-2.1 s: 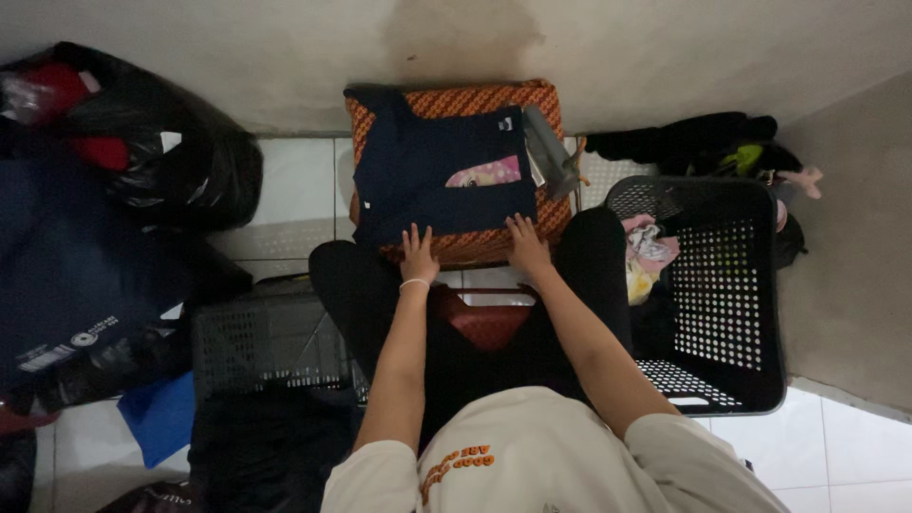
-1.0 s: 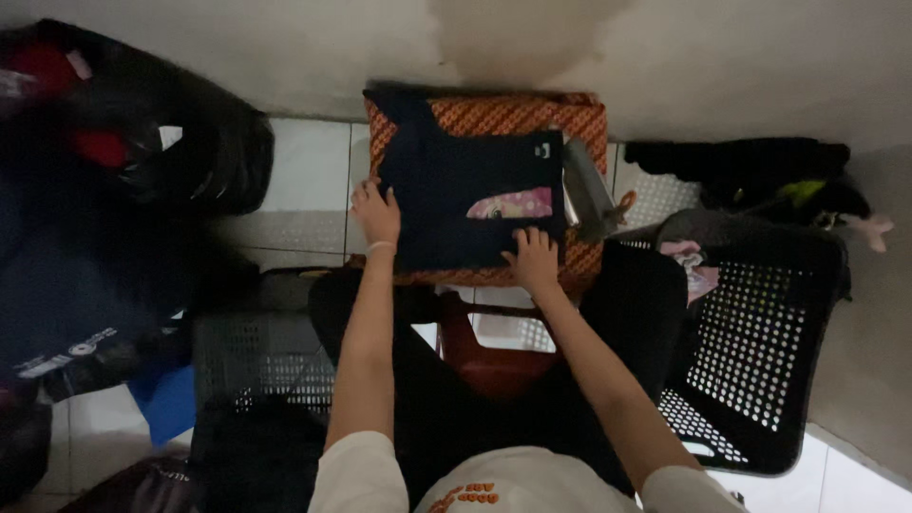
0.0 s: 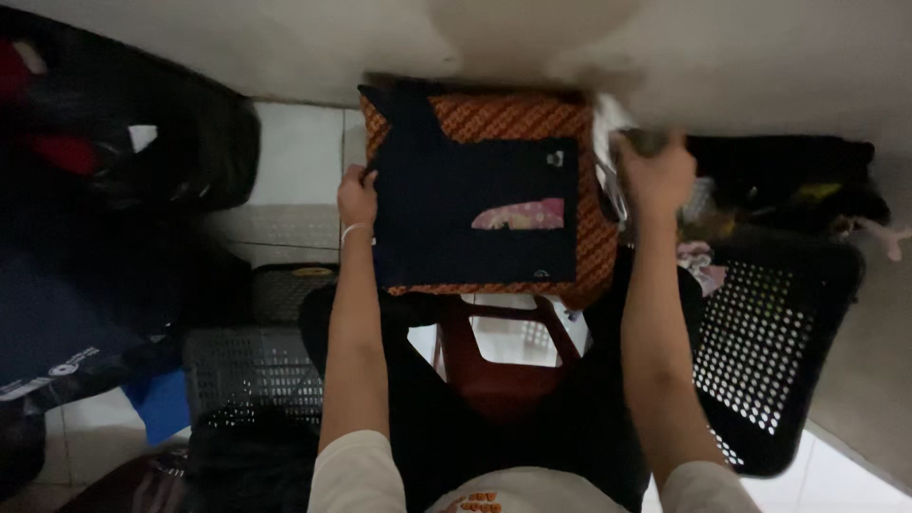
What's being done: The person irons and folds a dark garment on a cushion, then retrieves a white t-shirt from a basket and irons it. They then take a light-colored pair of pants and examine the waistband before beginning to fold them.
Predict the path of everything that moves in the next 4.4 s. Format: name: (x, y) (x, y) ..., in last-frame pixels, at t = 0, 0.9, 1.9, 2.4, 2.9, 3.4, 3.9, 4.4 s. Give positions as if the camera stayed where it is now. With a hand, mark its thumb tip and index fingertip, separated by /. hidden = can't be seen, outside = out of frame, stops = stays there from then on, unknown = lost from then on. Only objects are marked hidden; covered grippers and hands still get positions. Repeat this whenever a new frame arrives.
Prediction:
dark navy long-sleeved shirt: (465, 208) (458, 212) (458, 212) (461, 212) (464, 217) (463, 215) (447, 214) (448, 244)
gray clothes iron: (627, 160) (594, 188) (594, 183) (602, 171) (599, 176) (615, 176) (599, 177) (599, 177)
left hand: (372, 171)/(364, 171) (359, 180)/(361, 179) (368, 174)/(362, 167) (370, 174)/(367, 171) (383, 163)/(367, 159) (377, 165)/(367, 163) (370, 168)/(371, 164) (362, 229)/(359, 225)
right hand: (616, 142)/(660, 133) (585, 167)/(624, 152) (589, 166)/(617, 141) (599, 152)/(629, 133) (600, 154)/(618, 132) (562, 146)/(579, 112) (530, 196)/(528, 180) (585, 227)/(580, 219)

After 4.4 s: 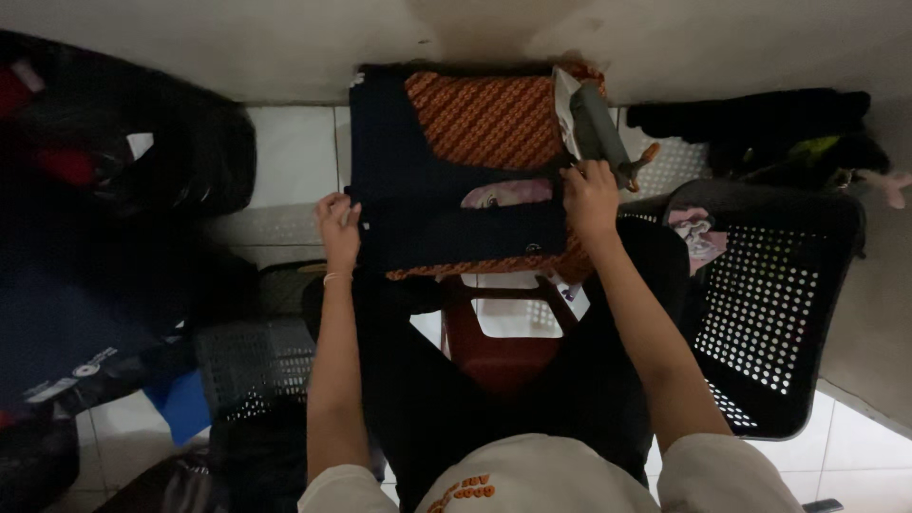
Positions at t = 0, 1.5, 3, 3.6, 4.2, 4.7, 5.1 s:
dark navy long-sleeved shirt: (442, 211) (433, 205) (430, 224) (421, 221) (427, 227) (438, 224) (441, 223)
left hand: (359, 205)/(356, 202) (375, 218)/(370, 211) (410, 259)/(392, 254) (425, 305)/(421, 294) (379, 331)/(365, 312) (386, 335)/(375, 316) (408, 330)/(398, 304)
right hand: (573, 181)/(567, 173) (390, 125)/(397, 116) (439, 289)/(442, 280) (457, 310)/(466, 308) (533, 207)/(521, 174) (518, 235)/(490, 206) (458, 260)/(451, 226)

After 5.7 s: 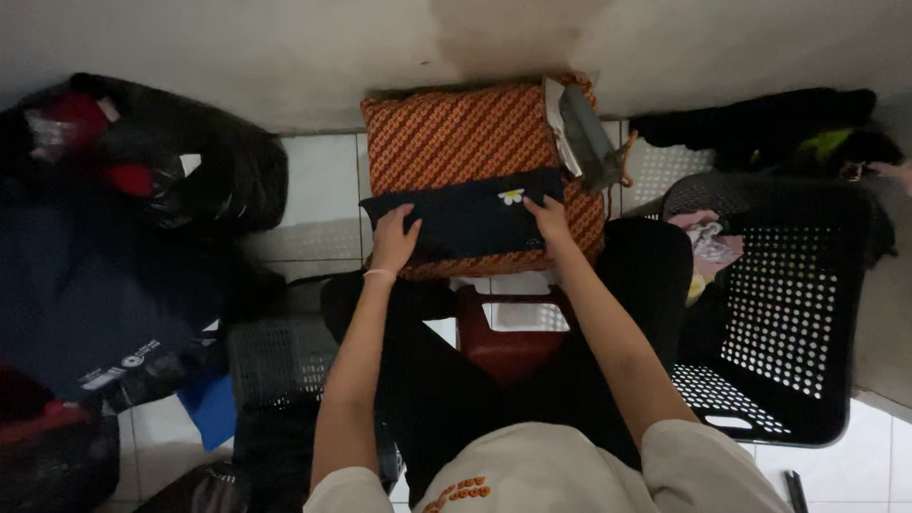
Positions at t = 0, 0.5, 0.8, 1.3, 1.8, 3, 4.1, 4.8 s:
dark navy long-sleeved shirt: (467, 218) (462, 221) (461, 223) (461, 221) (456, 213) (448, 220) (444, 219) (454, 198)
left hand: (420, 224)/(412, 204) (371, 209)/(381, 201) (368, 219)/(377, 199) (442, 218)/(438, 198) (444, 222)/(416, 191) (387, 200)/(401, 206) (440, 220)/(427, 195) (459, 211)/(449, 199)
right hand: (524, 197)/(540, 197) (535, 194)/(545, 194) (535, 196)/(545, 198) (494, 204)/(503, 176) (514, 199)/(542, 176) (402, 248)/(419, 196) (444, 227)/(463, 192) (459, 213)/(470, 188)

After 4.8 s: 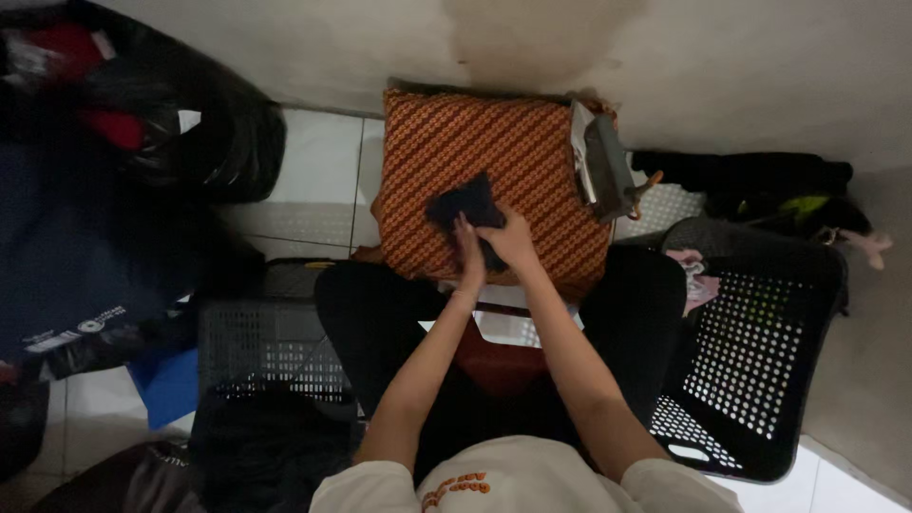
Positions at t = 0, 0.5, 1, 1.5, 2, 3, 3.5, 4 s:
dark navy long-sleeved shirt: (467, 211) (487, 218) (494, 203) (494, 203) (482, 218) (376, 329) (160, 463) (193, 447)
gray clothes iron: (601, 161) (601, 161) (589, 152) (549, 155) (497, 206) (557, 196) (506, 270) (492, 280)
left hand: (473, 225)/(462, 211) (418, 235)/(426, 235) (488, 247)/(465, 213) (465, 243)/(443, 241) (468, 228)/(456, 236) (370, 338)/(358, 320) (182, 478)/(189, 456) (238, 440)/(237, 437)
right hand: (476, 228)/(489, 204) (470, 303)/(462, 257) (591, 142)/(611, 120) (543, 141)/(569, 124) (471, 204)/(487, 178) (533, 194)/(556, 175) (457, 261)/(492, 222) (470, 306)/(481, 281)

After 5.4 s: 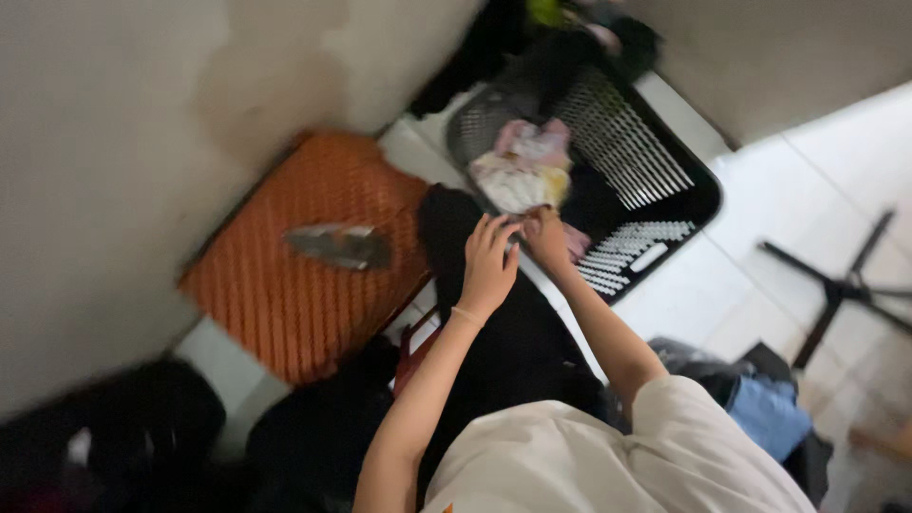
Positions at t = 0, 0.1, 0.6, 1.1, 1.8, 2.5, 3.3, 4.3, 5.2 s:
white printed t-shirt: (510, 182) (510, 182) (510, 182) (556, 173) (595, 163) (526, 220) (300, 338) (298, 302) (410, 237)
left hand: (516, 247)/(516, 225) (519, 254)/(517, 236) (560, 258)/(562, 247) (615, 248)/(615, 241) (593, 240)/(585, 230) (456, 201)/(478, 192) (317, 308)/(334, 299) (382, 321)/(377, 288) (493, 318)/(489, 334)
right hand: (526, 222)/(531, 211) (521, 241)/(524, 234) (532, 285)/(530, 287) (570, 202)/(571, 194) (614, 210)/(610, 205) (570, 257)/(580, 220) (366, 336)/(333, 296) (353, 336)/(341, 332) (370, 288)/(353, 276)

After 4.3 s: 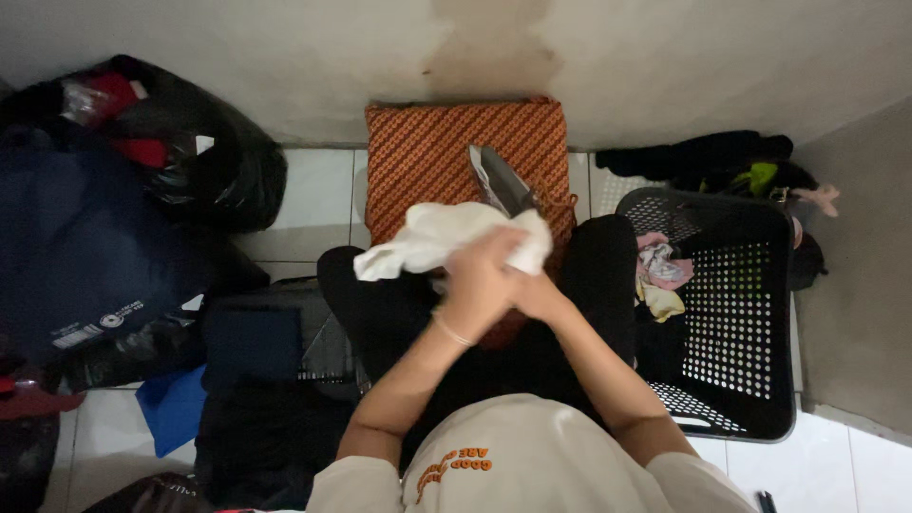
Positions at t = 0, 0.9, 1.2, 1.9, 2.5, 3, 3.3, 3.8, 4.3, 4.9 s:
white printed t-shirt: (453, 239) (542, 222) (516, 271) (516, 283) (450, 314) (491, 260) (395, 202) (423, 251) (392, 283) (414, 278)
left hand: (512, 266)/(520, 242) (564, 308)/(551, 325) (501, 298)/(518, 318) (444, 235)/(468, 229) (418, 251)/(437, 232) (340, 294)/(348, 275) (187, 217)/(150, 203) (317, 304)/(323, 286) (291, 221)/(260, 196) (380, 217)/(386, 210)
right hand: (487, 271)/(481, 266) (525, 235)/(515, 225) (536, 226)/(528, 214) (558, 262)/(543, 247) (489, 286)/(462, 285) (642, 207)/(629, 216) (645, 165)/(652, 128) (534, 280)/(528, 273) (501, 383)/(462, 352) (461, 324)/(449, 284)

